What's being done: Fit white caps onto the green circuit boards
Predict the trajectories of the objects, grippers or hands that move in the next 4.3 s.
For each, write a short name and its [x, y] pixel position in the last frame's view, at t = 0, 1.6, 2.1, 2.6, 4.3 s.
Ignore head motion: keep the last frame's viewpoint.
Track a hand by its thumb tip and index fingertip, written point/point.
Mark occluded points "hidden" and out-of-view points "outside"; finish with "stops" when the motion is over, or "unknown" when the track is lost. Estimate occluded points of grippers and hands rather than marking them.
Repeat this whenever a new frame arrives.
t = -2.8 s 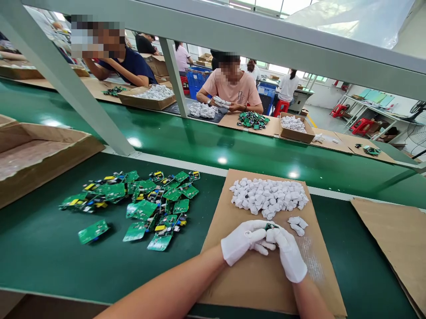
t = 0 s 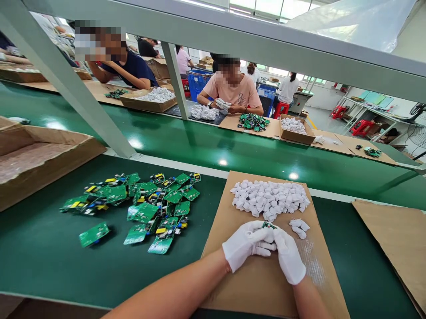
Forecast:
green circuit board with white cap: [269, 227] [241, 165] [151, 153] stops
green circuit board: [195, 177] [195, 177] [195, 177] hidden [246, 226]
left hand: [271, 231]/[273, 234] [248, 168]/[245, 168] [205, 161]/[202, 158] [204, 167]/[203, 162] [251, 213]/[256, 218]
right hand: [274, 229]/[262, 224] [259, 243]/[258, 221] [255, 243]/[251, 224] [257, 240]/[252, 226] unknown

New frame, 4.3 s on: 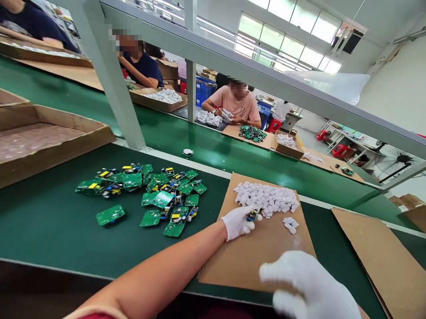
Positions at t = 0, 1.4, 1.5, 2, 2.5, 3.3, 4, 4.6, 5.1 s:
green circuit board: [252, 215] [266, 223] [266, 223] [267, 222] [265, 223] [266, 216] [267, 219] [269, 221] [272, 221]
white cap: [290, 229] [290, 238] [289, 236] hidden hidden [272, 222] hidden hidden hidden
left hand: [255, 206]/[258, 211] [267, 213]/[271, 216] [267, 213]/[272, 216] [266, 213]/[270, 216] [267, 213]/[270, 215] [271, 217]/[271, 213] [272, 219]/[274, 215] [275, 218]/[276, 222] [277, 220]/[277, 227]

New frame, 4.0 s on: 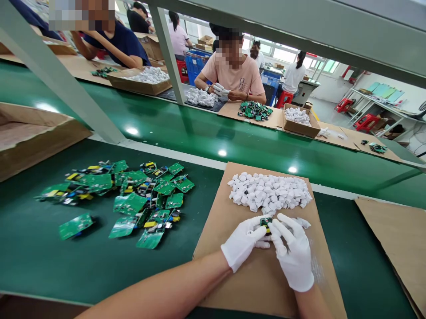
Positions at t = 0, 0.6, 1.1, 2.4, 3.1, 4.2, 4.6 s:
green circuit board: [266, 224] [269, 228] [273, 229] [273, 237] [275, 231] stops
left hand: [272, 228]/[276, 218] [275, 229]/[277, 230] [277, 233]/[279, 240] [271, 231]/[279, 226] [273, 231]/[279, 230] [277, 230]/[278, 234] [276, 232]/[277, 234]
right hand: [277, 232]/[272, 222] [270, 233]/[275, 211] [269, 236]/[268, 218] [275, 231]/[271, 213] [275, 229]/[271, 215] [273, 230]/[271, 213] [277, 229]/[269, 216]

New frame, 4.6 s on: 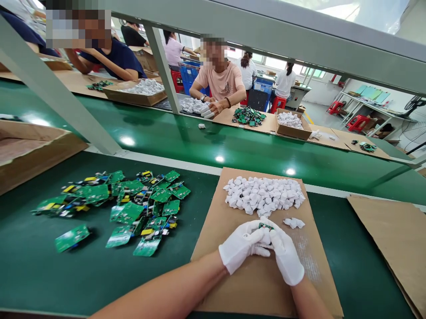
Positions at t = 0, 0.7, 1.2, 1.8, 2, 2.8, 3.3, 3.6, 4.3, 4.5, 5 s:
green circuit board: [266, 229] [268, 232] [264, 230] [266, 231] [265, 231] [128, 146] stops
green circuit board: [172, 175] [172, 175] [172, 175] [172, 175] [172, 175] hidden hidden [185, 171] [262, 232] stops
white cap: [266, 237] hidden hidden hidden [266, 238] [127, 145] stops
white cap: [290, 222] [290, 222] [290, 222] [290, 222] [290, 222] [290, 222] [290, 222] [290, 222] [290, 222] [291, 222] [307, 228]
left hand: [269, 232]/[271, 234] [271, 236]/[276, 231] [270, 231]/[271, 237] [270, 234]/[271, 234] [270, 236]/[271, 233] [216, 155]/[213, 148] [182, 179]/[182, 174] [197, 175]/[196, 166] [260, 219]/[265, 214] [260, 222]/[266, 218] [262, 219]/[267, 218]
right hand: [271, 230]/[264, 218] [268, 232]/[262, 221] [262, 236]/[261, 217] [264, 235]/[261, 216] [265, 238]/[264, 215] [262, 234]/[258, 216] [260, 233]/[256, 220] [260, 234]/[257, 221] [298, 227]/[296, 215] [299, 227]/[296, 212] [303, 223]/[303, 220]

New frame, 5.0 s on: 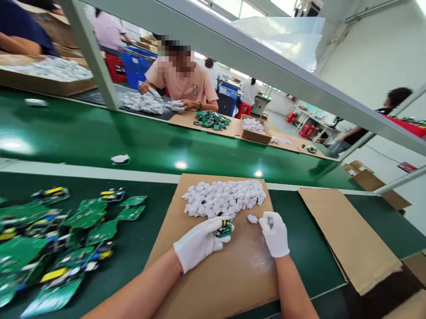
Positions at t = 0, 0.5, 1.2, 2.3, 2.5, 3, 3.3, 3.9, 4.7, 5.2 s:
green circuit board: [224, 229] [222, 229] [212, 224] [218, 218] [222, 220] [221, 222] [220, 222] [224, 225] [228, 230] [227, 230]
white cap: [269, 222] hidden hidden [236, 225] hidden hidden hidden hidden hidden hidden
left hand: [226, 221]/[231, 220] [223, 223]/[229, 219] [217, 222]/[226, 213] [227, 221]/[232, 215] [231, 226]/[234, 216] [230, 227]/[236, 219] [233, 228]/[236, 222] [231, 226]/[237, 228] [232, 230]/[237, 227] [232, 232]/[237, 232]
right hand: [265, 218]/[265, 215] [217, 287]/[218, 245] [215, 301]/[214, 249] [241, 230]/[239, 223] [239, 232]/[238, 225] [235, 234]/[233, 221] [236, 231]/[231, 225] [231, 232]/[232, 214] [237, 226]/[231, 215] [233, 232]/[230, 215]

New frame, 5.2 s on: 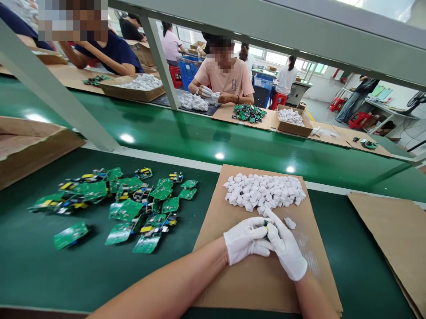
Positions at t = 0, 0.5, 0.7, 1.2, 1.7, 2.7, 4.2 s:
green circuit board: [268, 229] [270, 227] [269, 228] [269, 222] [268, 222] [270, 222] [229, 156]
left hand: [270, 230]/[274, 230] [275, 236]/[280, 226] [278, 240]/[279, 229] [273, 226]/[278, 227] [272, 227]/[273, 230] [268, 222]/[274, 225] [234, 155]/[232, 152]

